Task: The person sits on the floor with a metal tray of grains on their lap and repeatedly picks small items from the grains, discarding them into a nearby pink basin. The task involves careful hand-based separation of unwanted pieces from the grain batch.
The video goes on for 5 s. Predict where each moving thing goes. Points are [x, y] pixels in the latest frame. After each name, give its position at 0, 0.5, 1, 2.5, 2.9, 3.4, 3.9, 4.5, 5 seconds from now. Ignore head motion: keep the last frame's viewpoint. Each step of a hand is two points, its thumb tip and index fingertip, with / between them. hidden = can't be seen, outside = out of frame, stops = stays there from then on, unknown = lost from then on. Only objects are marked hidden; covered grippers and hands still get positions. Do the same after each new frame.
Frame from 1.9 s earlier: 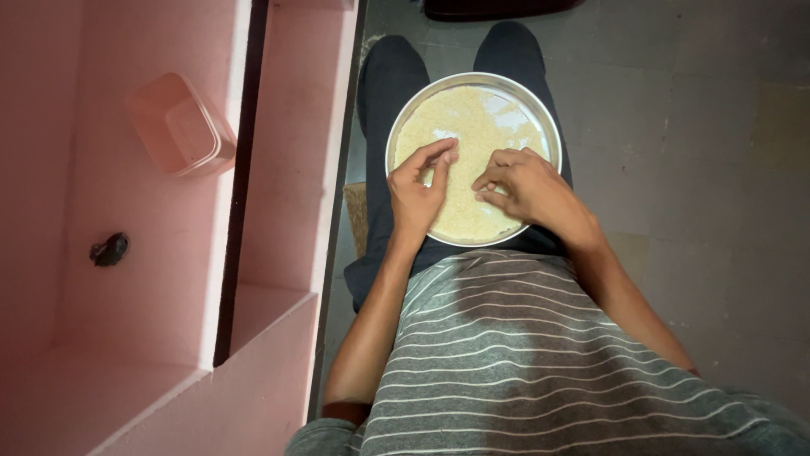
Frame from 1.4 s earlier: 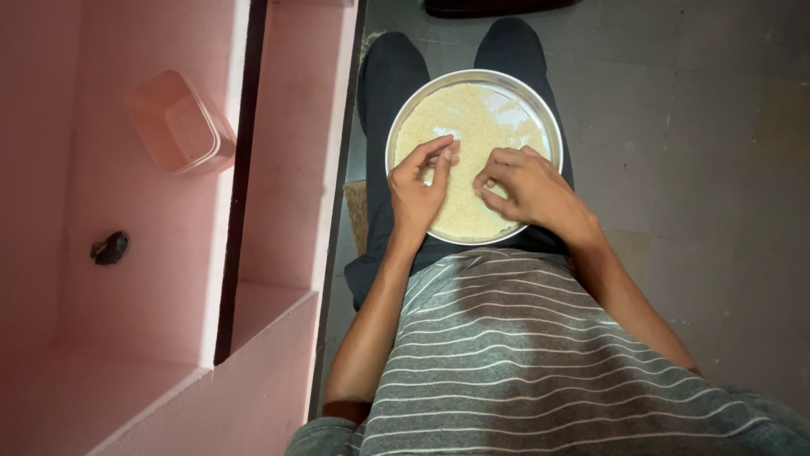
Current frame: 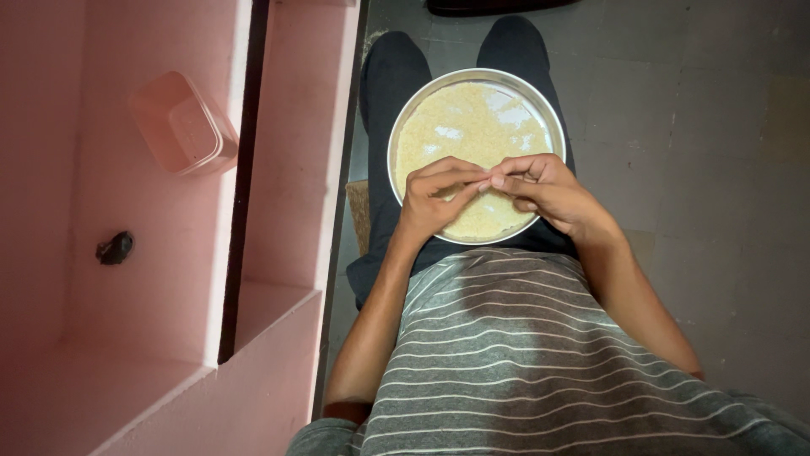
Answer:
left hand: [484, 187]/[486, 173] [481, 183]/[482, 172] [480, 178]/[480, 169] [375, 149]/[370, 144] [206, 132]/[201, 124] [191, 133]/[177, 126] [274, 134]/[275, 125] [447, 232]/[442, 151] [460, 193]/[458, 161]
right hand: [497, 180]/[490, 182] [491, 182]/[485, 184] [488, 182]/[486, 177] [488, 173]/[486, 162] [488, 165]/[488, 157] [484, 167]/[482, 158] [488, 166]/[484, 158] [472, 235]/[466, 147] [469, 199]/[466, 160]

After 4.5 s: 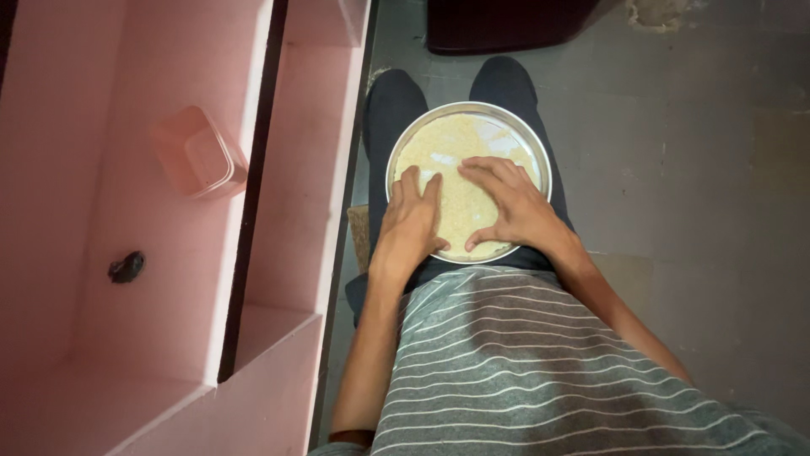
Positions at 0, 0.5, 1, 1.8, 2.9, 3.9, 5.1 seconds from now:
left hand: [442, 251]/[437, 174] [455, 214]/[452, 183] [455, 205]/[457, 187] [465, 203]/[457, 185] [454, 192]/[455, 179] [457, 194]/[456, 183] [468, 204]/[464, 191]
right hand: [467, 254]/[460, 170] [463, 219]/[460, 182] [476, 204]/[468, 186] [464, 204]/[472, 191] [483, 188]/[477, 175] [477, 192]/[480, 185] [468, 201]/[473, 191]

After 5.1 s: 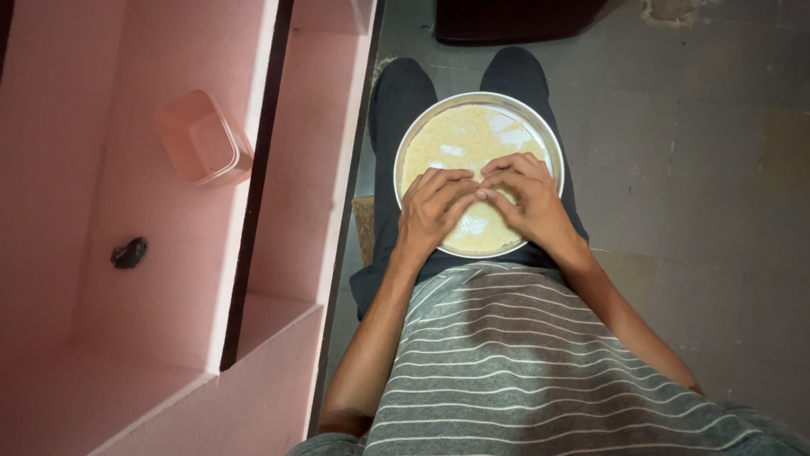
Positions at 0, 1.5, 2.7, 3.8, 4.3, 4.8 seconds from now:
left hand: [477, 199]/[474, 185] [481, 205]/[479, 195] [472, 195]/[470, 186] [472, 199]/[471, 189] [460, 182]/[455, 181] [472, 192]/[468, 185]
right hand: [478, 196]/[483, 186] [479, 207]/[490, 197] [478, 197]/[484, 185] [482, 202]/[484, 192] [491, 186]/[495, 185] [484, 195]/[490, 186]

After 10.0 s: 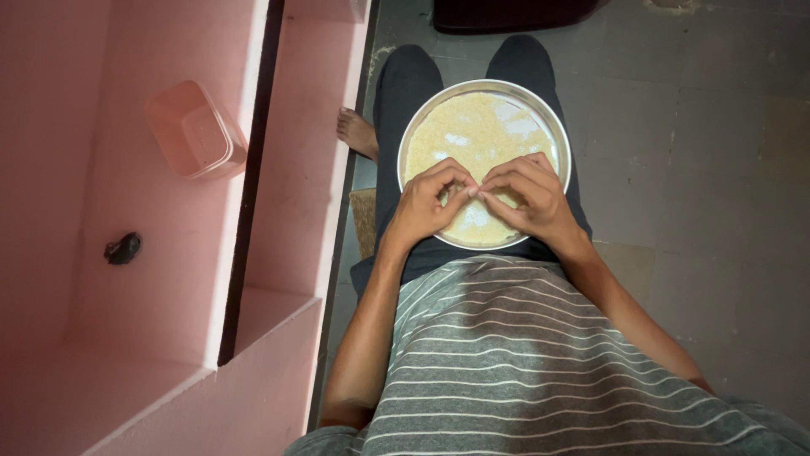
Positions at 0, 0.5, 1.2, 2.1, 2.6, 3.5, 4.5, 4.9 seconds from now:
left hand: [476, 192]/[472, 187] [477, 193]/[473, 188] [476, 196]/[471, 191] [473, 193]/[470, 188] [476, 193]/[471, 186] [437, 168]/[430, 164] [181, 149]/[170, 135] [188, 143]/[174, 131]
right hand: [483, 197]/[487, 186] [482, 196]/[487, 188] [482, 196]/[493, 182] [479, 193]/[493, 180] [480, 194]/[492, 182] [482, 187]/[491, 181] [487, 183]/[494, 178] [504, 162]/[505, 159]

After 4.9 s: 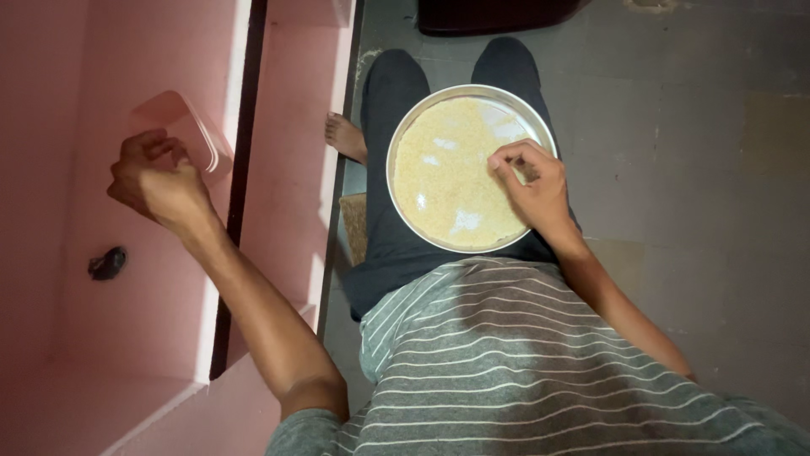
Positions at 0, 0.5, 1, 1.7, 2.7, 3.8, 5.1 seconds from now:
left hand: [177, 150]/[162, 139] [164, 134]/[156, 127] [460, 196]/[457, 167] [438, 170]/[452, 143] [434, 172]/[447, 143] [432, 173]/[447, 144] [445, 170]/[449, 145]
right hand: [493, 162]/[494, 158] [490, 160]/[492, 147] [467, 195]/[472, 165] [467, 196]/[485, 146] [505, 163]/[496, 146] [464, 194]/[460, 182] [472, 191]/[472, 186]

